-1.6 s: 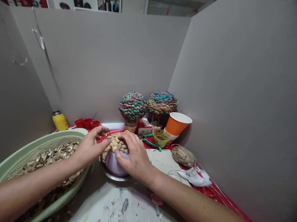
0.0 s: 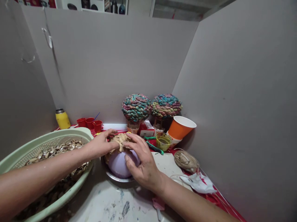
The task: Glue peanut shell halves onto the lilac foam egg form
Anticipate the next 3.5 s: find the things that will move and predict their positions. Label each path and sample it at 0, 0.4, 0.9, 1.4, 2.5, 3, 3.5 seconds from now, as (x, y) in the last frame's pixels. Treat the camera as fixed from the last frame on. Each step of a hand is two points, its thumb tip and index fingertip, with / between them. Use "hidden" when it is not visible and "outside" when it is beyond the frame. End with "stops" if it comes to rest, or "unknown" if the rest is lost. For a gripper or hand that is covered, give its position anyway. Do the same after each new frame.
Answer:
left hand: (118, 145)/(119, 134) (119, 145)/(120, 134) (118, 147)/(121, 134) (118, 139)/(121, 132) unknown
right hand: (128, 156)/(122, 145) (125, 152)/(120, 146) (127, 152)/(123, 144) (133, 156)/(130, 142) outside outside outside

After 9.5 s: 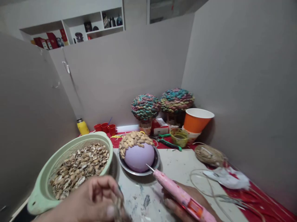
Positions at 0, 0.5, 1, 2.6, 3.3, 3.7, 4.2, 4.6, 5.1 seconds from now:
pink hot glue gun: hidden (191, 181) (204, 205) (187, 180) (181, 195) (180, 196) (179, 196) (179, 194) (178, 192)
peanut shell half: (119, 206) (156, 186) (150, 179) (149, 172) (143, 166) stops
left hand: (117, 206)/(119, 197) (157, 181)/(156, 178) (151, 176)/(150, 171) (147, 171)/(143, 167) (143, 165)/(137, 159) stops

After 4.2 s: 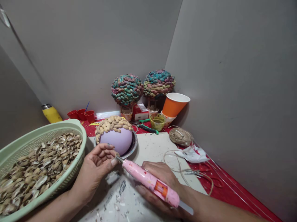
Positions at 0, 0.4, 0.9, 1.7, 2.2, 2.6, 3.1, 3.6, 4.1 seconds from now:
pink hot glue gun: (151, 183) (151, 182) (151, 179) (150, 178) stops
peanut shell half: (118, 158) (118, 158) (119, 158) (118, 156) (116, 156) (116, 155) (115, 154) stops
left hand: (117, 158)/(112, 149) (117, 159)/(112, 148) (117, 158)/(112, 148) (115, 157)/(109, 146) (114, 156)/(108, 144) (113, 155)/(108, 143) (112, 154)/(106, 142) (111, 153)/(105, 141) (110, 152)/(105, 140)
right hand: (136, 186)/(148, 189) (137, 182)/(149, 188) (138, 180)/(150, 188) stops

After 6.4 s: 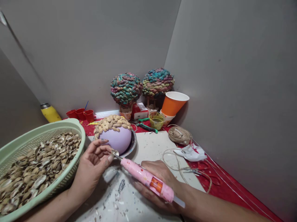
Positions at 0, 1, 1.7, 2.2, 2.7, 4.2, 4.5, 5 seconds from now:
pink hot glue gun: (147, 179) (146, 179) (147, 178) (146, 177) (161, 151) (155, 160) stops
peanut shell half: (115, 153) (113, 151) (112, 151) (112, 151) (125, 176) (117, 168) (107, 159) (116, 143)
left hand: (113, 154)/(107, 143) (111, 150)/(104, 140) (110, 150)/(104, 140) (110, 152)/(104, 140) (123, 175)/(117, 161) (114, 170)/(108, 170) (100, 165)/(95, 162) (112, 155)/(120, 151)
right hand: (135, 181)/(146, 190) (134, 180)/(144, 188) (134, 179)/(145, 187) (134, 177)/(145, 186) (149, 154)/(157, 161) (110, 113)/(107, 115) (110, 115)/(111, 119) (110, 117)/(112, 121)

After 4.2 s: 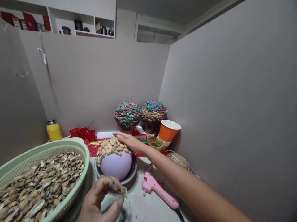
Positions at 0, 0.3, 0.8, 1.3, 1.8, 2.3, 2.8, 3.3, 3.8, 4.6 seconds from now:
lilac foam egg partly covered with shells: (115, 160) (115, 161) (117, 159) (118, 158) (118, 159) (120, 162) stops
peanut shell half: (124, 191) (116, 180) (123, 164) hidden hidden hidden (125, 162) (123, 162) (122, 169) (124, 167)
left hand: (121, 193)/(115, 193) (109, 186)/(108, 182) (121, 177)/(127, 173) (122, 173)/(129, 167) (121, 171)/(127, 164) (113, 152)/(112, 142) (114, 153)/(113, 144) stops
right hand: (116, 135)/(112, 136) (116, 137)/(115, 140) (116, 139)/(117, 143) (117, 139)/(118, 142) (119, 139)/(119, 143) (121, 139)/(119, 141) (127, 165)/(126, 164) (124, 165)/(123, 162) (127, 172)/(122, 172) (125, 170)/(129, 171)

